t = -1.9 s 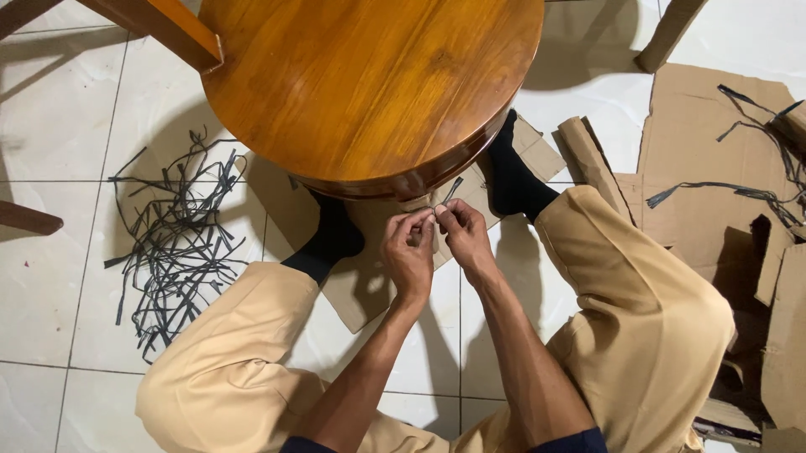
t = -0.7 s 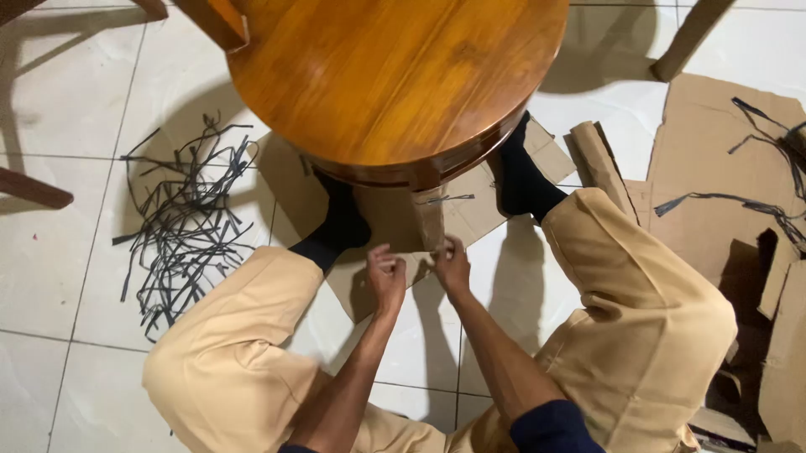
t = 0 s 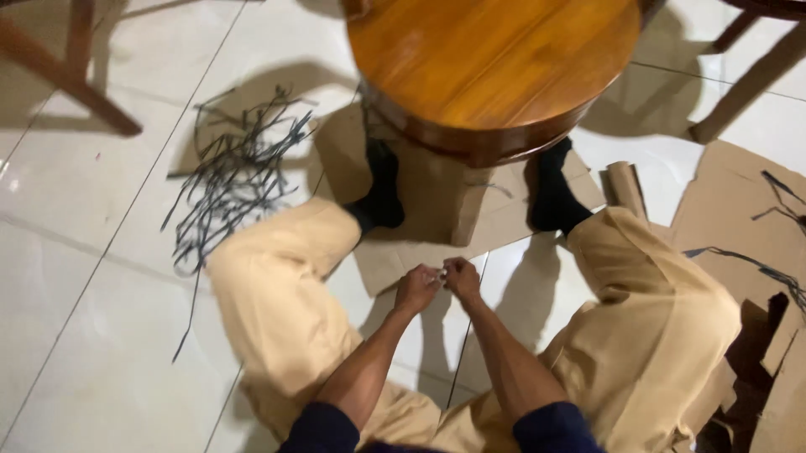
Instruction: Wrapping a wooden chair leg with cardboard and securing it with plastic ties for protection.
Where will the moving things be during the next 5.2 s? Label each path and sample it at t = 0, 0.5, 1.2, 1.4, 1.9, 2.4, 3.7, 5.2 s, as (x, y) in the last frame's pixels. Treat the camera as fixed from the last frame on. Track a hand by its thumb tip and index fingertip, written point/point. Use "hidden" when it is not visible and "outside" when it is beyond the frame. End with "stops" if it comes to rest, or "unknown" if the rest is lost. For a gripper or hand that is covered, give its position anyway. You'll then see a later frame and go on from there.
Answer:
black plastic tie: hidden hidden (270, 239) (270, 239) (275, 236) (323, 216) (503, 199) (512, 207)
left hand: (436, 278)/(435, 272) (386, 256)/(382, 250) (300, 230)/(285, 229) (307, 227)/(294, 220) (302, 227)/(288, 227) (363, 230)/(355, 217) (503, 196)/(476, 201) (491, 216)/(492, 212)
right hand: (450, 260)/(446, 259) (455, 242)/(447, 229) (447, 298)/(443, 278) (438, 284)/(430, 262) (453, 294)/(449, 274) (441, 263)/(439, 248) (517, 200)/(509, 199) (529, 205)/(524, 206)

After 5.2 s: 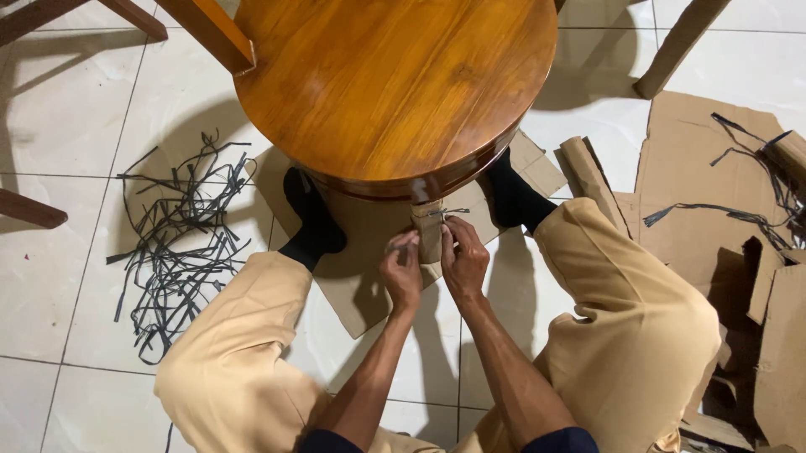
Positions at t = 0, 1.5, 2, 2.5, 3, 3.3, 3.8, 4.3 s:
left hand: (417, 239)/(417, 235) (436, 254)/(435, 254) (425, 240)/(427, 235) (424, 231)/(422, 245) (422, 229)/(420, 231) (411, 225)/(411, 227) (421, 228)/(421, 231) (431, 215)/(429, 221)
right hand: (445, 226)/(442, 226) (432, 233)/(426, 229) (432, 243)/(424, 241) (436, 244)/(432, 242) (459, 218)/(453, 223) (463, 197)/(457, 202) (459, 192)/(447, 192) (467, 201)/(465, 201)

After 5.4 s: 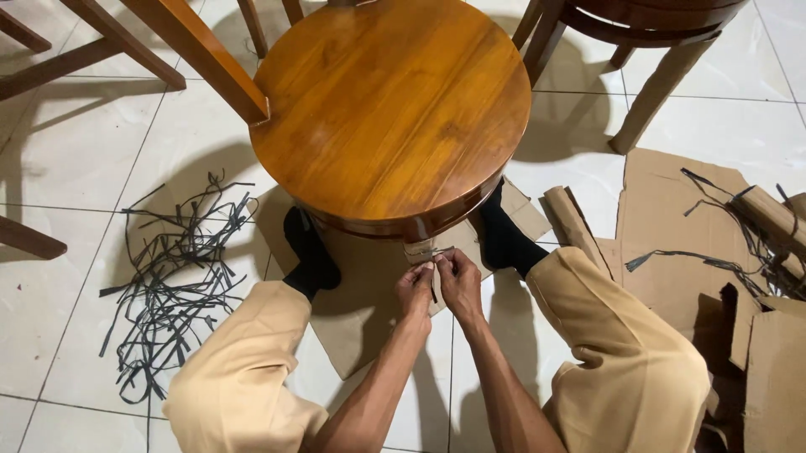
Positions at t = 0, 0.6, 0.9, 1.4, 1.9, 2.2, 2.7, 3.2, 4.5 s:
black plastic tie: (433, 259) (433, 260) (432, 264) (436, 260) (433, 256) (432, 256) (430, 254) (428, 256) (420, 277)
left hand: (432, 264)/(428, 264) (431, 260)/(429, 260) (429, 258)/(433, 262) (424, 258)/(426, 262) (428, 261)/(424, 260) (426, 261)/(422, 260) (431, 262)/(427, 258) (420, 265)/(417, 267) (416, 333)/(416, 329)
right hand: (438, 260)/(435, 265) (438, 264)/(435, 271) (435, 271)/(431, 278) (434, 264)/(433, 267) (432, 257)/(431, 260) (433, 255)/(429, 265) (433, 253)/(427, 262) (439, 253)/(437, 258) (437, 318)/(431, 321)

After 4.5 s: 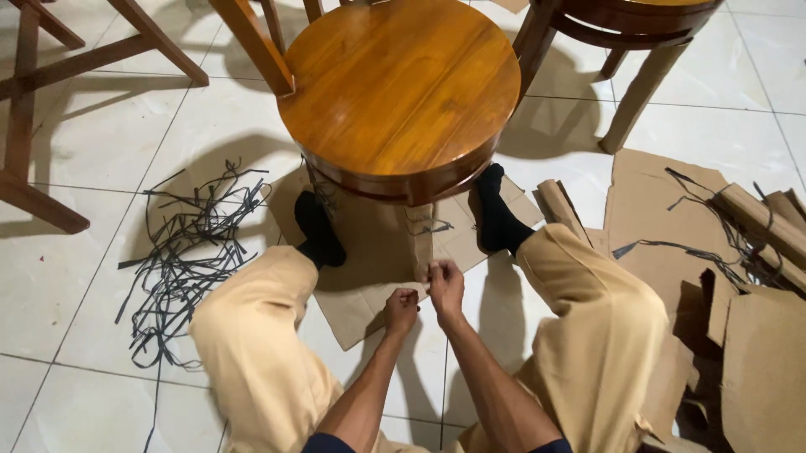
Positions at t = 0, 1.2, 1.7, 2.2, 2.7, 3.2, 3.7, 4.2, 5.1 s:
black plastic tie: hidden hidden (229, 306) (267, 261) (414, 277) (483, 265) (430, 250) (434, 251) (414, 267)
left hand: (414, 296)/(415, 292) (256, 316)/(244, 310) (253, 307)/(235, 307) (280, 259)/(254, 248) (423, 285)/(410, 249) (429, 273)/(431, 268) (395, 235)/(396, 240) (372, 238)/(374, 243) (405, 258)/(407, 260)
right hand: (434, 263)/(429, 267) (349, 260)/(348, 256) (412, 265)/(410, 260) (418, 253)/(422, 253) (417, 278)/(412, 263) (474, 274)/(472, 280) (430, 245)/(428, 243) (435, 247)/(433, 256) (424, 265)/(417, 269)

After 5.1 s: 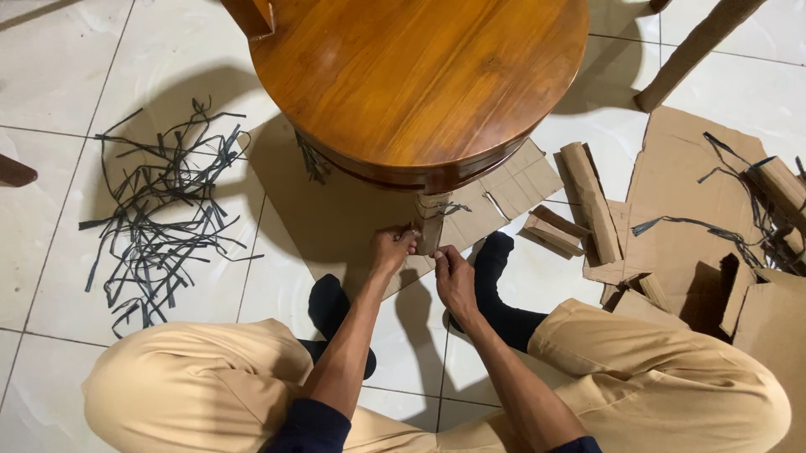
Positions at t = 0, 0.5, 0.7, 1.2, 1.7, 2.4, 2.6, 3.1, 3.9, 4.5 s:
black plastic tie: (424, 249) (434, 250) (432, 247) (437, 245) (437, 243) (442, 241) (444, 235) (434, 231) stops
left hand: (412, 234)/(413, 235) (431, 237)/(430, 247) (433, 236)/(430, 246) (443, 235)/(438, 238) (441, 234)/(438, 238) (435, 235)/(431, 236) (437, 237)/(434, 239) stops
right hand: (441, 255)/(431, 259) (441, 250)/(431, 257) (436, 254)/(427, 262) (439, 250)/(435, 253) (439, 242)/(441, 239) (455, 243)/(450, 249) (458, 236)/(452, 244) (460, 230)/(446, 233) (431, 235)/(429, 235) (437, 236)/(439, 228)

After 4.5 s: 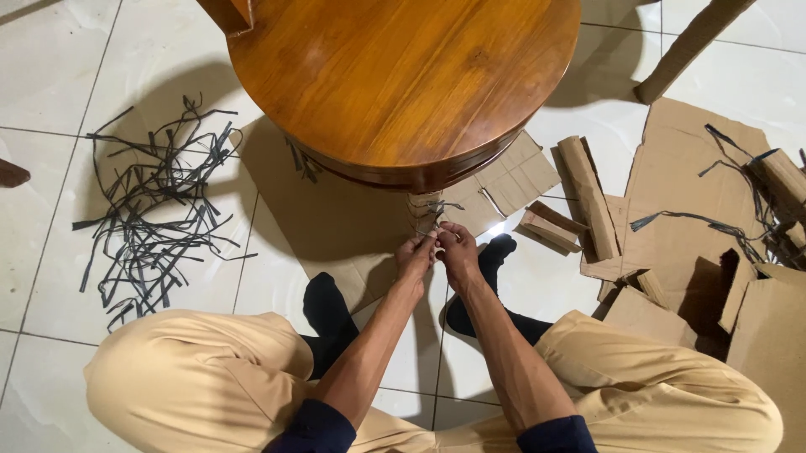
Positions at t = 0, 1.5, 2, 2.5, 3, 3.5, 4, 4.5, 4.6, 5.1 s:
right hand: (437, 233)/(440, 224) (451, 207)/(444, 206) (446, 199)/(444, 209) (451, 219)/(444, 213) (449, 228)/(444, 233) (442, 238)/(438, 242) (442, 238)/(437, 242) (441, 227)/(441, 226) (444, 228)/(444, 226) (441, 230)/(444, 233)

